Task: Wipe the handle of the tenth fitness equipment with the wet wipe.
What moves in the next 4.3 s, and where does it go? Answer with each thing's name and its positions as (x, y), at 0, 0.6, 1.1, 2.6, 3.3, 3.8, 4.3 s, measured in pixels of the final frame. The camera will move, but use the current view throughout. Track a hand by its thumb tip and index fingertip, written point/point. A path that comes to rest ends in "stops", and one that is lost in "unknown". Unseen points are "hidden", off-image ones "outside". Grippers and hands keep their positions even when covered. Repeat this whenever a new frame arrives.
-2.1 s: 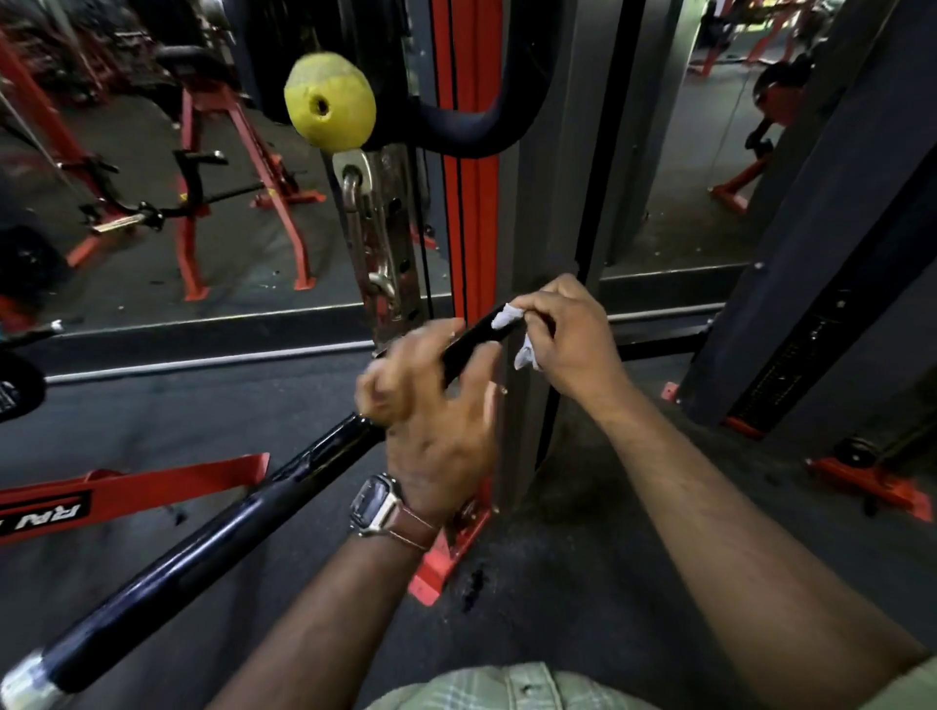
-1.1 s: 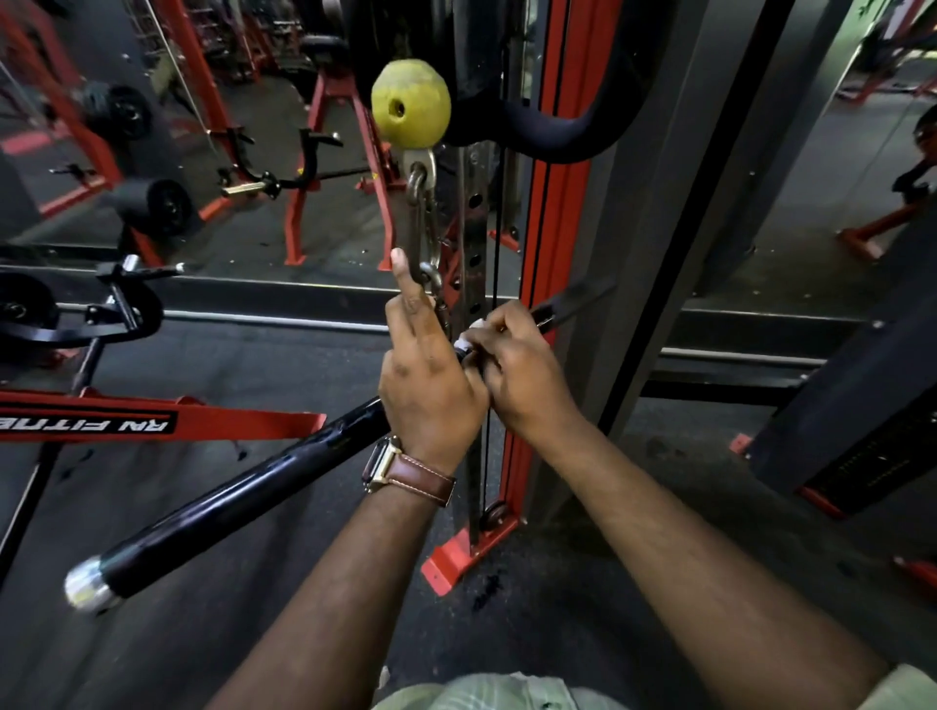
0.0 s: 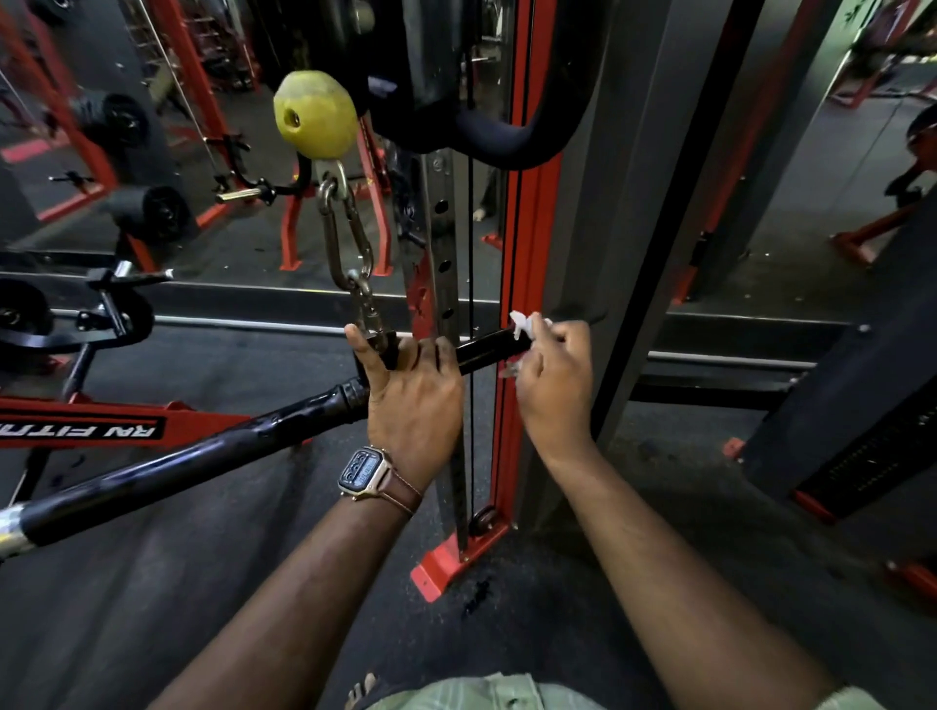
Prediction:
crumpled white wet wipe: (520, 328) (521, 319) (544, 324) (519, 325) (513, 336) (562, 336) (603, 335)
black straight cable bar: (379, 389) (392, 396) (386, 397) (409, 395) (389, 397) (386, 399) (371, 407)
left hand: (432, 381)/(427, 342) (473, 368)/(470, 333) (469, 386)/(472, 350) (503, 355)/(492, 354) (512, 365)/(488, 357) (534, 358)/(513, 345) (532, 363)/(511, 349)
right hand: (522, 348)/(518, 315) (517, 328)/(512, 325) (559, 330)/(551, 306) (543, 337)/(534, 325) (547, 345)/(531, 329) (565, 352)/(558, 336) (602, 340)/(599, 320)

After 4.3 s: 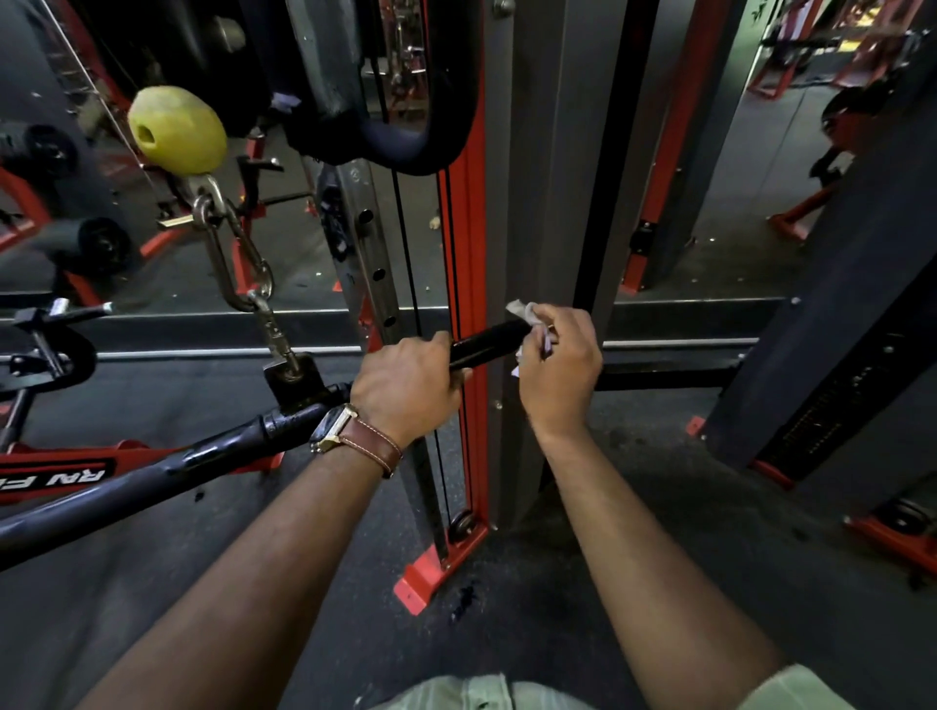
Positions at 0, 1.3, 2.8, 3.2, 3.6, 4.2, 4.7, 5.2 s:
crumpled white wet wipe: (533, 328) (542, 341) hidden (554, 341) (536, 367) (478, 258) (443, 205) (405, 148)
black straight cable bar: (307, 422) (320, 422) (308, 413) (316, 413) (306, 415) (306, 409) (266, 385) (266, 385)
left hand: (467, 362)/(446, 350) (436, 373)/(439, 366) (437, 383)/(438, 380) (442, 387)/(449, 373) (432, 375)/(444, 361) (444, 312)/(426, 276) (361, 212)/(380, 210) (340, 147)/(376, 160)
right hand: (533, 333)/(528, 314) (540, 344)/(548, 324) (481, 368)/(455, 360) (561, 347)/(535, 337) (526, 382)/(527, 355) (496, 251)/(495, 241) (355, 181)/(341, 155) (376, 163)/(369, 167)

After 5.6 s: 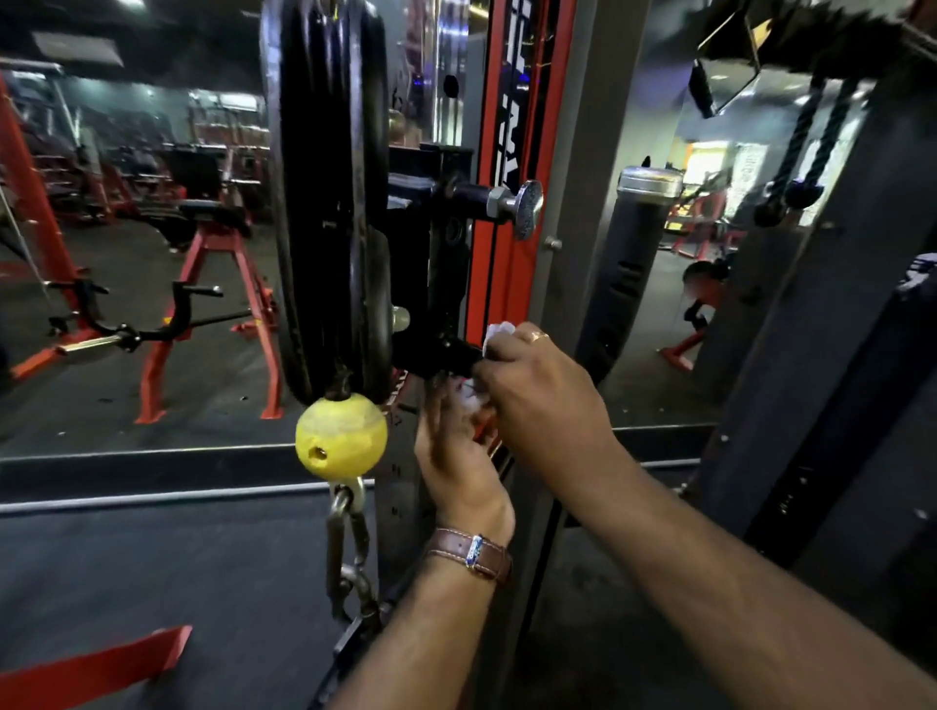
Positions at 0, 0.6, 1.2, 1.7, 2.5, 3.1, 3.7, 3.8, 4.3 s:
crumpled white wet wipe: (495, 340) (540, 436) (481, 339) (472, 339) (550, 358) (539, 360) (530, 365) (559, 334) (557, 356)
left hand: (454, 380)/(467, 371) (447, 386)/(450, 355) (459, 411)/(457, 353) (487, 402)/(461, 351) (502, 410)/(499, 346) (503, 373)/(495, 354) (493, 384)/(493, 354) (493, 390)/(493, 352) (526, 397)/(499, 354)
right hand: (488, 388)/(488, 397) (547, 438)/(555, 423) (499, 371)/(485, 350) (502, 356)/(489, 355) (550, 386)/(548, 376) (548, 383)/(542, 375) (537, 371)/(538, 363) (592, 348)/(592, 339) (611, 380)/(596, 381)

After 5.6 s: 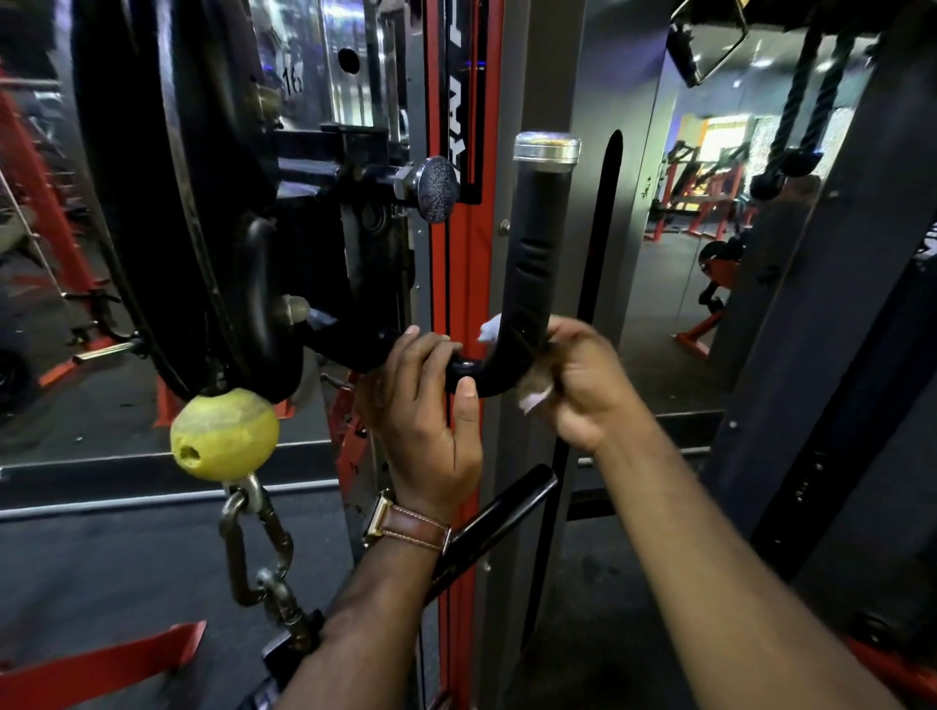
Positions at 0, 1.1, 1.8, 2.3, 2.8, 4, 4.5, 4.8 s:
crumpled white wet wipe: (515, 366) (516, 347) (498, 350) (493, 332) (496, 324) (584, 249) (571, 206) (510, 262)
left hand: (454, 372)/(451, 343) (473, 332)/(505, 371) (460, 342)/(503, 361) (458, 345)/(504, 347) (456, 346)/(505, 349) (485, 320)/(512, 336) (487, 299)/(522, 384) (491, 296)/(537, 390)
right hand: (508, 334)/(489, 331) (552, 355)/(538, 355) (508, 374)/(506, 352) (501, 363)/(499, 327) (500, 335)/(506, 303) (561, 287)/(569, 252) (562, 242)/(570, 226) (540, 257)/(546, 248)

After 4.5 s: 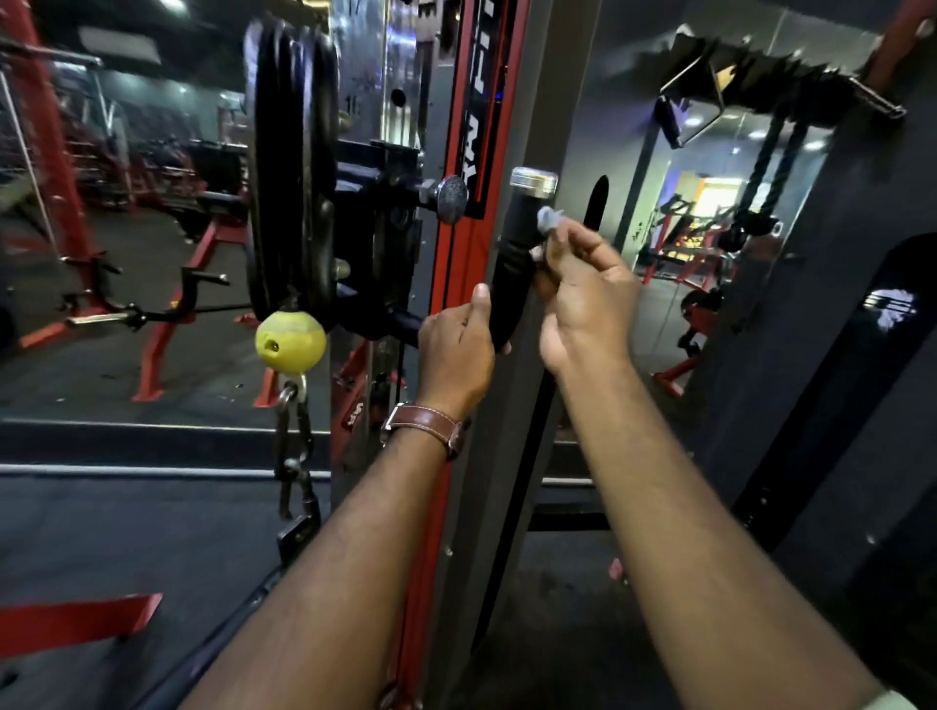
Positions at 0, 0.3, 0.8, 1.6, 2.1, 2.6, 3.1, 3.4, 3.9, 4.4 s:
crumpled white wet wipe: (548, 223) (499, 256) (493, 223) (494, 194) (530, 226) (513, 227) (496, 227) (515, 245) (496, 213) (504, 179)
left hand: (480, 286)/(498, 354) (483, 283)/(509, 355) (481, 287)/(496, 346) (474, 291)/(490, 350) (475, 289)/(482, 353) (475, 287)/(491, 340) (477, 279)/(499, 330) (508, 249)/(526, 272) (506, 279)/(518, 298) (504, 238)/(536, 281)
right hand: (539, 248)/(545, 236) (521, 255)/(526, 249) (501, 229)/(511, 235) (511, 203)/(514, 201) (524, 224)/(536, 226) (511, 268)/(491, 259) (515, 230)/(504, 213) (534, 251)/(533, 240) (502, 208)/(511, 227) (528, 183)/(530, 177)

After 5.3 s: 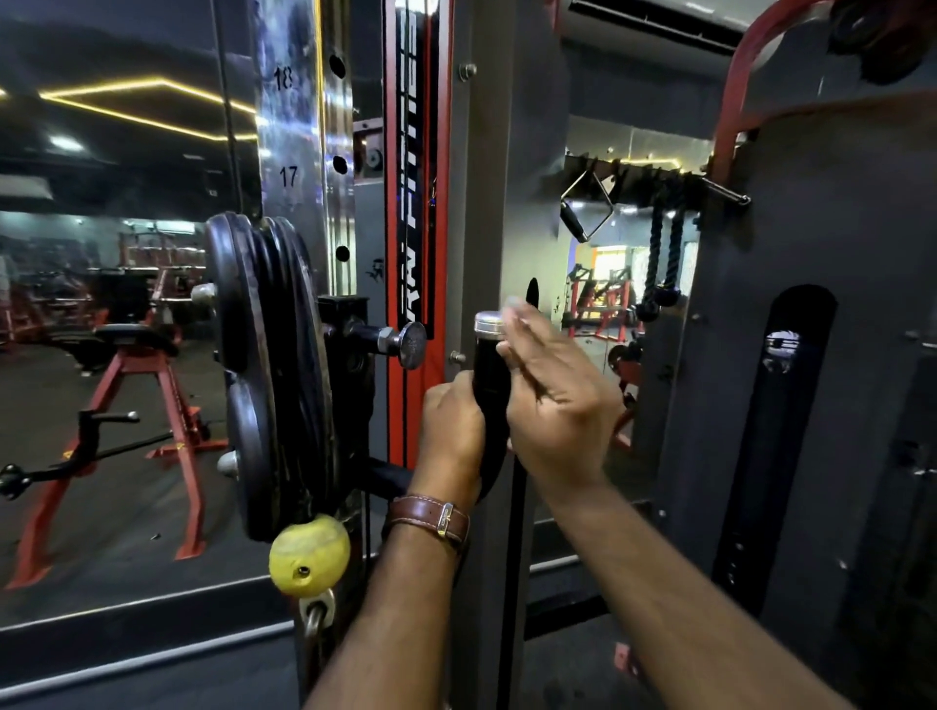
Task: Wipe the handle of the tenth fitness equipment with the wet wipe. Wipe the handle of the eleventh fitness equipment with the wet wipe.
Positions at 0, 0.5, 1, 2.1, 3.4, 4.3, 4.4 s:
crumpled white wet wipe: (509, 312) (514, 309) (513, 418) outside outside outside outside
left hand: (487, 376)/(504, 404) (471, 376)/(506, 418) (465, 400)/(508, 425) outside outside outside outside
right hand: (509, 351)/(509, 315) (509, 325)/(515, 314) (497, 450)/(509, 422) outside outside outside outside

